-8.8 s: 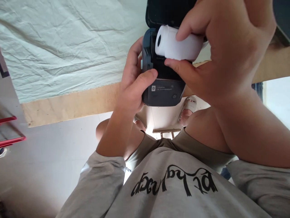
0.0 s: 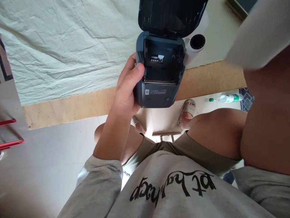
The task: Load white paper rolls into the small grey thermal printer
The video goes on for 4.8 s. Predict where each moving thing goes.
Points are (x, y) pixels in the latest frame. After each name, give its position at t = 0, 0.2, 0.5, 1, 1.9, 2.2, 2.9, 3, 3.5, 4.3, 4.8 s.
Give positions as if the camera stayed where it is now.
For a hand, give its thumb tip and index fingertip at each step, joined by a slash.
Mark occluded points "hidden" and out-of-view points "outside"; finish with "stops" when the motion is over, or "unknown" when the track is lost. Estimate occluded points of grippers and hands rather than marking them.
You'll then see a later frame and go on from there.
small grey thermal printer: (160, 68) (161, 68) (161, 68) (163, 69) (162, 69) (162, 69) (162, 69) (162, 69) (163, 69) (157, 80) (155, 73)
thin white paper roll with wide black core: (193, 50) (193, 50) (193, 50) (193, 50) (198, 64) (198, 62) (201, 71) (197, 67) (196, 68) (175, 63) (158, 75)
left hand: (139, 61)/(151, 53) (143, 61)/(153, 52) (143, 64)/(152, 56) (145, 63)/(154, 56) (145, 64)/(153, 56) (145, 63)/(154, 57) (144, 63)/(154, 56) (146, 63)/(154, 57) (145, 64)/(154, 57) (144, 66)/(153, 64) (157, 82)/(149, 41)

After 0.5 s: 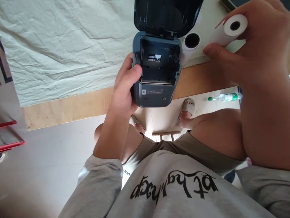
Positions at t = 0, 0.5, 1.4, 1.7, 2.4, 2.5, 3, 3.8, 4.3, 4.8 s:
small grey thermal printer: (156, 67) (159, 68) (158, 68) (158, 68) (158, 68) (158, 68) (158, 68) (153, 79) (150, 72) (158, 70)
thin white paper roll with wide black core: (188, 48) (188, 48) (194, 63) (194, 61) (197, 69) (193, 66) (192, 67) (170, 61) (154, 73) (159, 90)
left hand: (139, 63)/(147, 55) (140, 62)/(150, 56) (140, 64)/(149, 55) (141, 62)/(150, 56) (140, 62)/(149, 55) (141, 62)/(149, 56) (140, 63)/(149, 56) (140, 65)/(149, 63) (152, 80)/(144, 41) (155, 85)/(149, 46)

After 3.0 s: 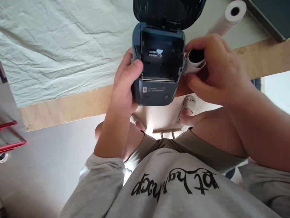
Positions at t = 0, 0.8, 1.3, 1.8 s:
small grey thermal printer: (158, 64) (153, 76) (150, 68) (158, 66)
thin white paper roll with wide black core: (194, 62) (165, 61) (146, 71) (158, 89)
left hand: (138, 58)/(148, 50) (138, 60)/(148, 58) (152, 77)/(142, 33) (155, 82)/(148, 38)
right hand: (194, 77)/(187, 50) (179, 72)/(173, 45) (174, 74)/(166, 52) (206, 37)/(191, 7)

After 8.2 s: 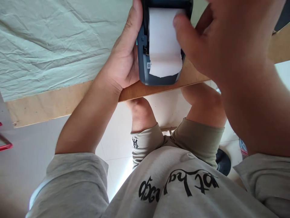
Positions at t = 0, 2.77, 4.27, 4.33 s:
thick white paper roll with narrow core: hidden (217, 14) hidden (174, 12)
thin white paper roll with wide black core: (166, 33) (255, 12) stops
left hand: outside/(178, 7) outside/(182, 6) (152, 24)/(163, 5) (151, 23)/(164, 4)

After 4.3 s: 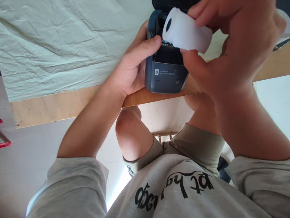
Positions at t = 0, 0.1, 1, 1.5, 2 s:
small grey thermal printer: (168, 56) (167, 55) (171, 54) (174, 49) (173, 51)
thick white paper roll with narrow core: hidden (185, 32) (173, 57) (170, 73) (170, 73)
left hand: (161, 38)/(174, 22) (161, 37)/(175, 22) (157, 61)/(164, 0) (156, 52)/(172, 5) (167, 49)/(179, 36)

